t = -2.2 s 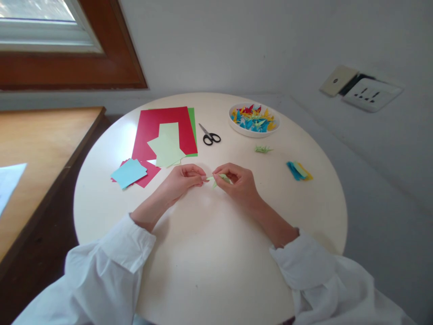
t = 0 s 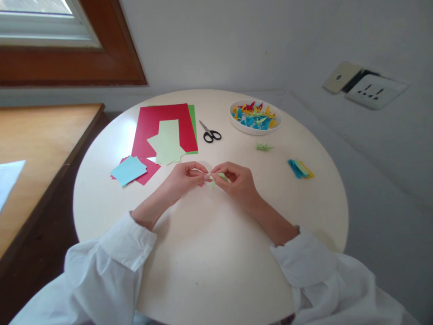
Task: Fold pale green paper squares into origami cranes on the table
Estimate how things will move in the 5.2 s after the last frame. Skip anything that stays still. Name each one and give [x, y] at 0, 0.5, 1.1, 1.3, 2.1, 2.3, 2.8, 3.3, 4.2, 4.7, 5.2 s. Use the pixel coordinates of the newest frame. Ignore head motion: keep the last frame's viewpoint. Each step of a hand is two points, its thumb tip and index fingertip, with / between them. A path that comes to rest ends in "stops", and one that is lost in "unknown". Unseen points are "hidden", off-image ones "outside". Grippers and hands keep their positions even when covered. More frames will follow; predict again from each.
pale green folded origami paper: [213, 177] [213, 176] [211, 176] [211, 176] [212, 177] [210, 177] [211, 176] [211, 176] [211, 175] [210, 168] [209, 169]
left hand: [214, 179]/[207, 177] [214, 178]/[206, 175] [213, 176]/[206, 175] [212, 175]/[206, 175] [216, 177]/[208, 176] [215, 176]/[207, 176] [214, 177]/[208, 176] [216, 178]/[208, 175] [215, 174]/[208, 173] [209, 170]/[204, 167] [211, 173]/[206, 170]

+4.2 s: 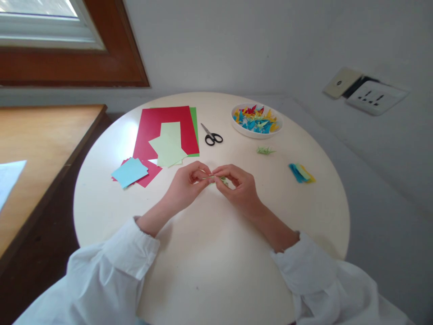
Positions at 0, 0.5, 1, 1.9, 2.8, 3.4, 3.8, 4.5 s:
pale green folded origami paper: [213, 179] [212, 172] [211, 172] [208, 169] [207, 172] [204, 171] stops
left hand: [217, 178]/[210, 177] [211, 173]/[206, 170] [212, 177]/[208, 173] [209, 175]/[207, 164] [206, 173]/[209, 174] [211, 170]/[210, 171] [210, 169]/[208, 172] [207, 171]/[206, 170]
right hand: [215, 179]/[215, 180] [219, 173]/[216, 174] [217, 176]/[215, 179] [218, 173]/[214, 171] [217, 175]/[216, 175] stops

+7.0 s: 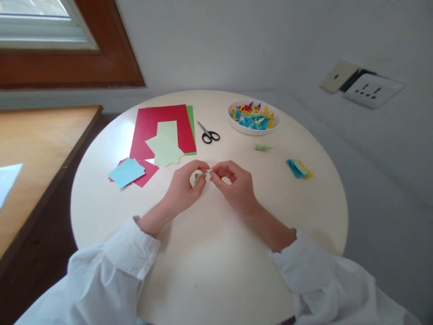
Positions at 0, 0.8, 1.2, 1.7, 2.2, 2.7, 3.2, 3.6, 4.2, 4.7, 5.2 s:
pale green folded origami paper: [202, 176] [206, 179] [207, 179] [207, 182] [206, 176] [207, 176] [204, 170] [210, 168] [209, 169] stops
left hand: [201, 177]/[209, 172] [206, 172]/[204, 171] [206, 174]/[205, 173] [210, 172]/[211, 174] [208, 170]/[207, 173] [211, 174]/[209, 175] [201, 164]/[199, 167] [208, 168]/[205, 168] [206, 170]/[207, 170] stops

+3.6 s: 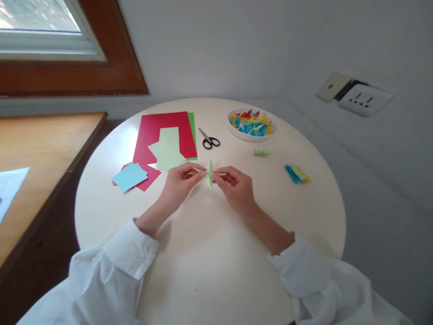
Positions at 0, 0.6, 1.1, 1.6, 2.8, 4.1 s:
right hand: [213, 176]/[213, 176] [213, 176]/[213, 177] [212, 177]/[211, 178] [212, 177]/[213, 179] [212, 177]/[211, 175] [206, 183]/[209, 169]

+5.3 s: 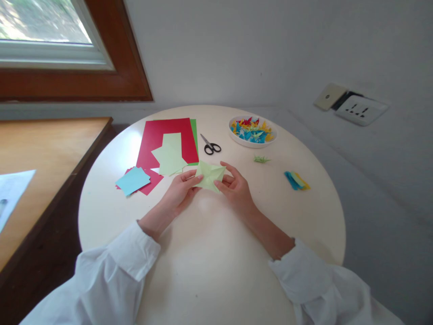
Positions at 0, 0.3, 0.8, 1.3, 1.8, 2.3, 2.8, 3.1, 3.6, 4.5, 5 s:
left hand: [207, 176]/[209, 173] [206, 177]/[203, 175] [200, 170]/[204, 170] [198, 169]/[202, 170] [198, 169]/[201, 171] [205, 171]/[204, 169] [206, 174]/[206, 171] [204, 172]/[204, 173] [203, 170]/[203, 172] [206, 177]/[207, 174] [207, 178]/[205, 173]
right hand: [213, 181]/[218, 162] [214, 181]/[219, 161] [214, 180]/[218, 162] [212, 185]/[216, 164] [211, 185]/[214, 167] [221, 174]/[222, 172] [223, 172]/[223, 170] [223, 172]/[220, 171] [222, 173]/[219, 172] [221, 175]/[221, 173] [219, 178]/[220, 172]

